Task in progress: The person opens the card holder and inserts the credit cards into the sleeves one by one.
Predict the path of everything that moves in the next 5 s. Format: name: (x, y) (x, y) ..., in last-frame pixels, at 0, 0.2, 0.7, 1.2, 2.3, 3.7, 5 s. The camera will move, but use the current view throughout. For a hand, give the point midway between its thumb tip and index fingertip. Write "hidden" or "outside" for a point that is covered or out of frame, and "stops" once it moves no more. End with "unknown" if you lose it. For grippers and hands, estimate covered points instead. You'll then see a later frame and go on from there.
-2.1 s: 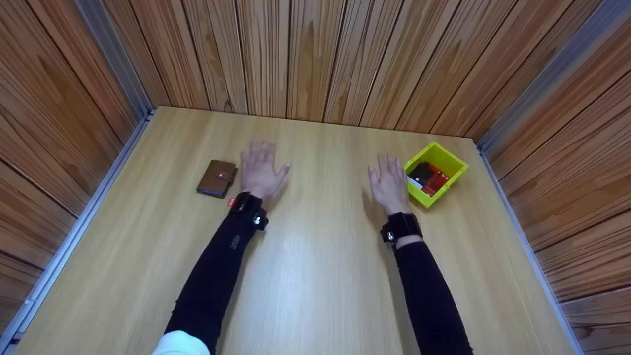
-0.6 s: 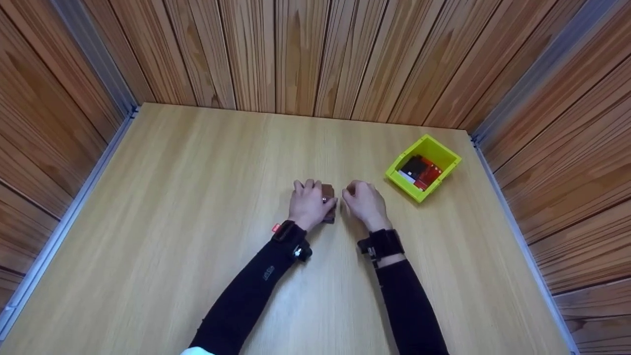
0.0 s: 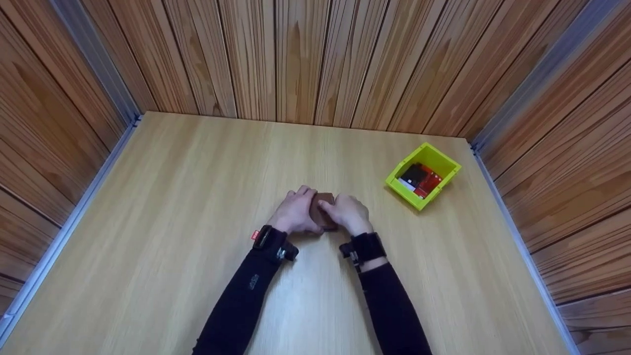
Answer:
brown leather card holder: (323, 210) (322, 210) (320, 210) (319, 210) (320, 210) (318, 210) (311, 208)
left hand: (324, 213) (324, 213) (325, 214) (325, 214) (325, 201) (323, 202) (289, 211)
right hand: (332, 208) (332, 208) (332, 209) (329, 211) (348, 214) (348, 215) (355, 213)

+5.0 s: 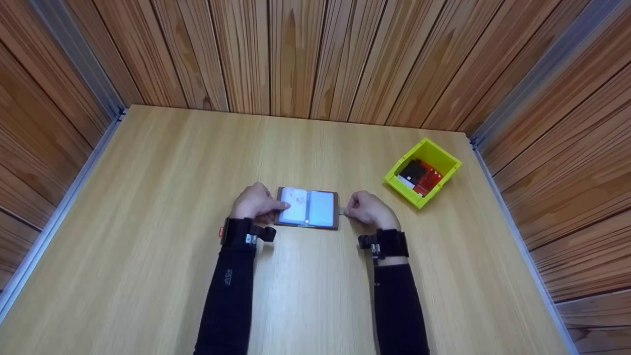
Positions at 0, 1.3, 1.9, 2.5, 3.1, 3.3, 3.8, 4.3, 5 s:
black credit card: (412, 173) hidden hidden (425, 158) (355, 164) (335, 170) (302, 183) (294, 199) (297, 204)
left hand: (285, 211) (305, 184) (304, 185) (305, 185) (322, 179) (324, 176) (305, 186) (297, 198) (299, 204)
right hand: (353, 212) (417, 169) (421, 168) (434, 162) (366, 163) (347, 169) (333, 185) (331, 205) (330, 200)

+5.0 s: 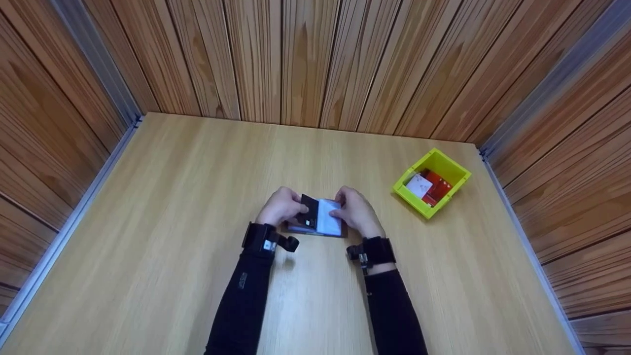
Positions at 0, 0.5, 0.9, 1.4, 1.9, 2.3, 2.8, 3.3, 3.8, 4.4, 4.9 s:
black credit card: (307, 211) (305, 210) (305, 211) (308, 211) (316, 213) (317, 211) (319, 214) (329, 217) stops
left hand: (308, 212) (308, 211) (308, 211) (309, 210) (317, 210) (317, 209) (318, 211) (322, 212) (323, 213) (318, 212) (325, 213)

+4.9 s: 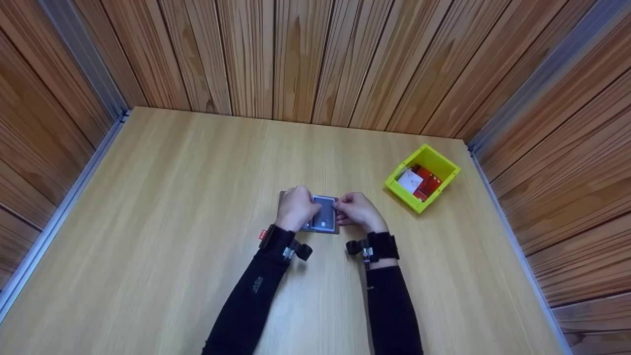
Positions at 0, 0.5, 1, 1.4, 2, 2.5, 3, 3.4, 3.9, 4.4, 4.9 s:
white credit card: (410, 180) (410, 180) (408, 179) (407, 178) (405, 177) (403, 177) (404, 177) (402, 177) (421, 162) (379, 173) (358, 181)
left hand: (319, 208) (327, 212) (336, 216) (335, 217) (337, 218) (339, 218) (328, 212) (334, 216) stops
right hand: (339, 207) (417, 176) (414, 179) (414, 180) (414, 180) (414, 179) (416, 179) (417, 179) (429, 163) (385, 172) (365, 181)

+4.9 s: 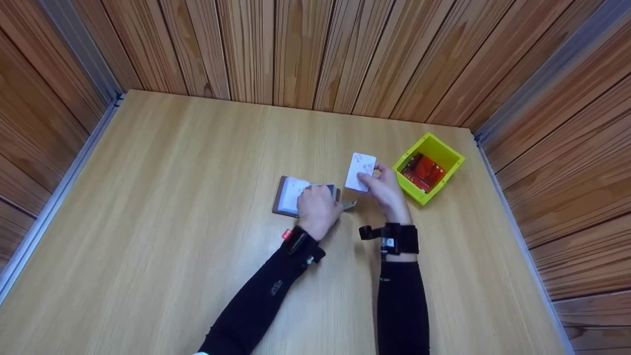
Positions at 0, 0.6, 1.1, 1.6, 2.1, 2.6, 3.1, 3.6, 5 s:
black credit card: hidden (321, 184) (307, 195) (302, 196) (301, 196) (301, 196) (299, 196) (296, 195) hidden
white credit card: (360, 172) (355, 175) (352, 177) (333, 180) (324, 187) (323, 189) (320, 192) (312, 196) (304, 193)
left hand: (337, 204) (327, 197) (306, 190) stops
right hand: (367, 172) (363, 176) (362, 175) (344, 181) (336, 188) (335, 191) (332, 193) (325, 198) (319, 196)

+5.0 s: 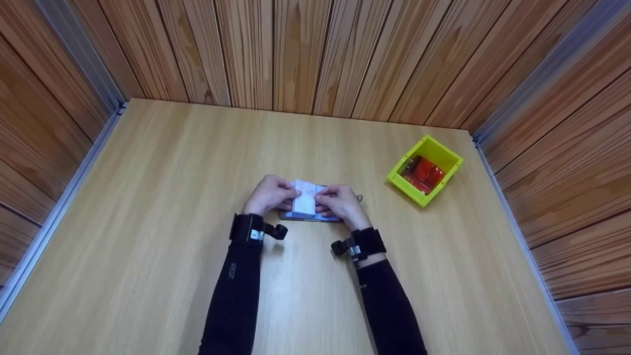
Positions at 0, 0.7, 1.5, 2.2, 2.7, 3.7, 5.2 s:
red credit card: (428, 174) (428, 174) hidden hidden (414, 141) (324, 179) (300, 199)
left hand: (303, 195) (295, 193) (318, 167) (317, 170) (316, 167) (325, 174) (301, 195)
right hand: (320, 199) (321, 200) (430, 160) (423, 166) (419, 139) (334, 177) (332, 189)

